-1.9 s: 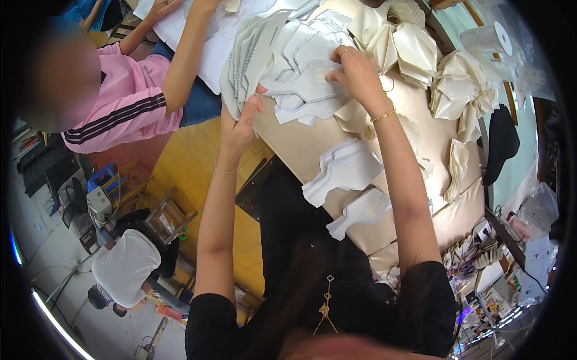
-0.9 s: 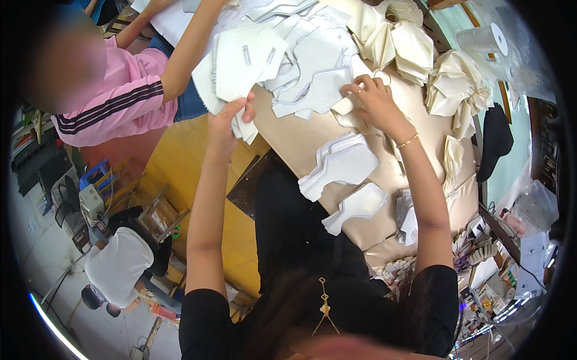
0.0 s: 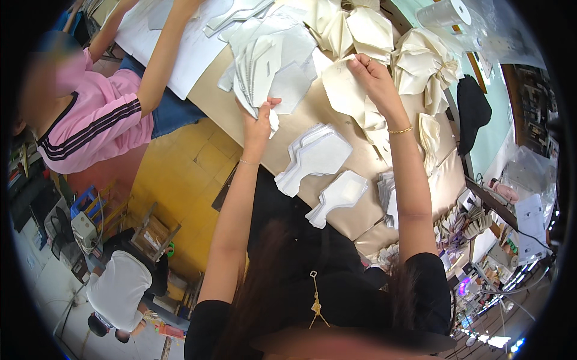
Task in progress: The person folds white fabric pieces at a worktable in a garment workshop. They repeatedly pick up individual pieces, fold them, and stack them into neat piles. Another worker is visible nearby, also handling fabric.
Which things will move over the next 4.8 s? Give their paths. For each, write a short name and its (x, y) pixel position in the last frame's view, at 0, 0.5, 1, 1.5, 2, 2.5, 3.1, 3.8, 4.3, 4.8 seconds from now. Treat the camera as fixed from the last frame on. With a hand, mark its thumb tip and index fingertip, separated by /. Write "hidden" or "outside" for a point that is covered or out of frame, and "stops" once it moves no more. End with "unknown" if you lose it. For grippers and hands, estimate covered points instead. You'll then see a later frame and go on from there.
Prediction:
stack of white fabric pieces: (257, 74) (253, 73) (248, 78) (260, 99) (277, 96) (209, 108) (218, 124) (281, 267) (310, 316) (318, 303)
cream satin fabric piece: (344, 88) (367, 104) (344, 67) outside outside hidden hidden hidden hidden hidden
left hand: (265, 100)/(268, 96) (262, 98)/(265, 94) (259, 114)/(243, 97) (268, 140)/(240, 117) (278, 134)/(252, 111) (222, 132)/(225, 120) (230, 152)/(230, 136) (275, 302)/(283, 241) (310, 323)/(323, 304) (307, 319)/(321, 299)
right hand: (348, 63)/(342, 66) (368, 69)/(365, 69) (352, 36)/(350, 36) outside outside (312, 84)/(314, 79) (319, 88)/(303, 90) (301, 284)/(283, 248) (305, 334)/(272, 306) (338, 320)/(326, 289)

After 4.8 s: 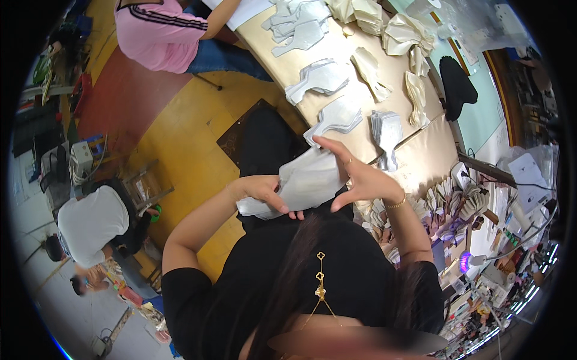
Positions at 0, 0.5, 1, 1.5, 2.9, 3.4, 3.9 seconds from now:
stack of white fabric pieces: (307, 182) (358, 154) (356, 155) (358, 153) (339, 156) (303, 135) (284, 119)
small stack of white fabric pieces: (338, 116) (338, 116) (338, 116) (338, 116) (338, 116) (335, 120) (335, 130)
left hand: (289, 214)/(309, 200) (345, 162)/(350, 146) (338, 163)/(344, 148) (346, 164)/(349, 143) (334, 193)/(331, 188) (295, 159)/(295, 125) (294, 147)/(294, 141)
right hand: (329, 206)/(318, 139) (361, 167)/(370, 143) (361, 165)/(367, 141) (357, 162)/(365, 144) (353, 150)/(349, 131) (341, 124)/(353, 107) (341, 132)/(354, 119)

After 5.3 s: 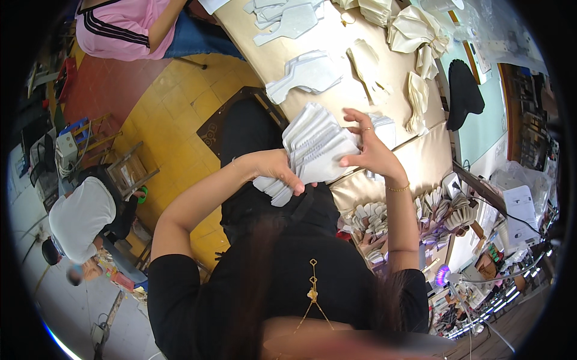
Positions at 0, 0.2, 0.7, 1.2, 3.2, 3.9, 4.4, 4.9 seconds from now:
stack of white fabric pieces: (313, 147) (316, 156) (329, 132) (324, 124) stops
stack of pale grey-white fabric pieces: hidden hidden hidden (294, 22) (293, 21) (302, 28) (308, 32) (307, 34)
left hand: (302, 193)/(315, 178) (304, 194)/(314, 187) (314, 149)/(310, 138) (288, 78)/(283, 72) (278, 47)/(267, 25) (278, 53)/(278, 21) (286, 54)/(288, 34) (285, 54)/(288, 39)
right hand: (335, 166)/(341, 111) (338, 175)/(346, 116) (339, 133)/(340, 98) (332, 61)/(338, 49) (313, 15)/(321, 14) (312, 37)/(314, 26) (317, 44)/(324, 11) (319, 45)/(322, 13)

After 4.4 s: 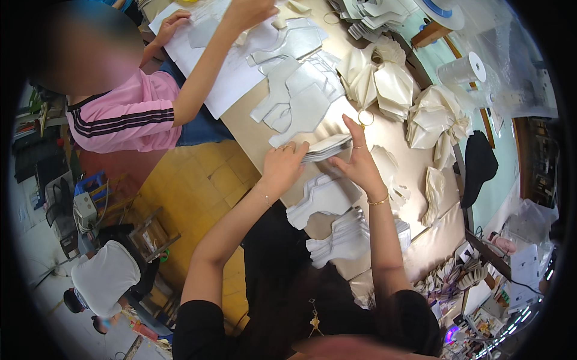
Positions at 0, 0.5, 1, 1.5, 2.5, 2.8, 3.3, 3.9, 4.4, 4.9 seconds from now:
stack of pale grey-white fabric pieces: (325, 148) (323, 147) (302, 191) (289, 181) (218, 159) (203, 156) (264, 180) (252, 172) (245, 166) (230, 159)
few pale grey-white fabric pieces: (307, 109) (307, 109) (307, 109) (307, 109) (274, 78) (265, 83) (271, 168) hidden hidden hidden
pile of grey-white fabric pieces: (296, 79) (296, 79) (296, 79) (296, 79) (296, 79) (296, 79) (296, 79) (301, 94) (307, 95) (312, 88)
left hand: (303, 166)/(302, 143) (301, 164)/(303, 144) (286, 215)/(308, 220) (293, 204)/(301, 210) (247, 170)/(252, 169) (227, 164)/(236, 163) (267, 207)/(292, 198) (276, 201)/(279, 194) (270, 196)/(272, 189) (259, 186)/(260, 179)
right hand: (335, 158)/(340, 120) (336, 160)/(338, 117) (314, 173)/(304, 148) (290, 131)/(297, 121) (287, 75)/(297, 65) (278, 84)/(280, 67) (279, 157)/(273, 136) (303, 95)/(335, 64) (307, 94)/(329, 69) (318, 88)/(327, 56)

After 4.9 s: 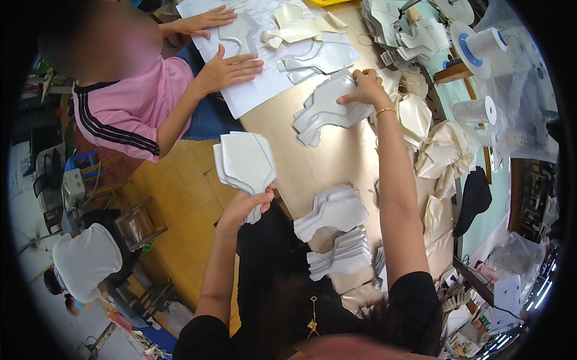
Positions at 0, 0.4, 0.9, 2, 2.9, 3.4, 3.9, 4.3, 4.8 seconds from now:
stack of pale grey-white fabric pieces: (246, 164) (232, 147) (250, 114) (261, 114) (269, 114) (271, 124) (268, 119) (270, 118) (243, 113)
pile of grey-white fabric pieces: (332, 103) (321, 117) (316, 150) (324, 138) (326, 135) (325, 143) (326, 139) (327, 139) (319, 143)
single white fabric piece: hidden hidden hidden (389, 121) (341, 211) stops
single white fabric piece: hidden hidden hidden hidden hidden (349, 94) (385, 165) (328, 175) (328, 175)
left hand: (272, 195)/(272, 188) (260, 177)/(259, 172) (278, 146)/(276, 144) (290, 142)/(292, 139) (292, 143)/(293, 143) (296, 154)/(297, 152) (296, 145)/(297, 148) (295, 148)/(295, 151) (271, 147)/(272, 146)
right hand: (339, 105)/(352, 75) (330, 120)/(340, 90) (335, 159)/(345, 148) (406, 143)/(409, 133) (369, 217)/(375, 206) (365, 87)/(362, 85) (406, 148)/(399, 144) (343, 160)/(360, 133) (337, 155)/(343, 137)

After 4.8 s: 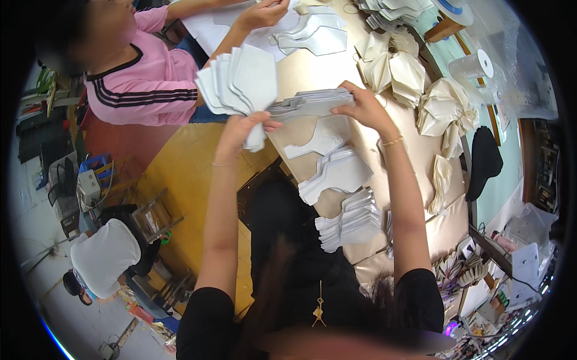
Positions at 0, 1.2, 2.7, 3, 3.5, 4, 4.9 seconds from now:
stack of pale grey-white fabric pieces: (240, 83) (304, 265) (295, 281) (299, 302) (318, 283) (325, 120) (315, 105)
pile of grey-white fabric pieces: (314, 103) (322, 275) hidden hidden hidden hidden hidden
left hand: (269, 111)/(270, 111) (301, 311)/(320, 283) (307, 318)/(308, 306) (304, 334)/(311, 322) (310, 314)/(307, 271) (310, 144)/(299, 123) (310, 124)/(294, 96)
right hand: (334, 114)/(339, 97) (337, 283)/(335, 239) (362, 274)/(331, 247) (334, 334)/(313, 281) (325, 299)/(330, 255) (331, 141)/(341, 93) (347, 76)/(326, 69)

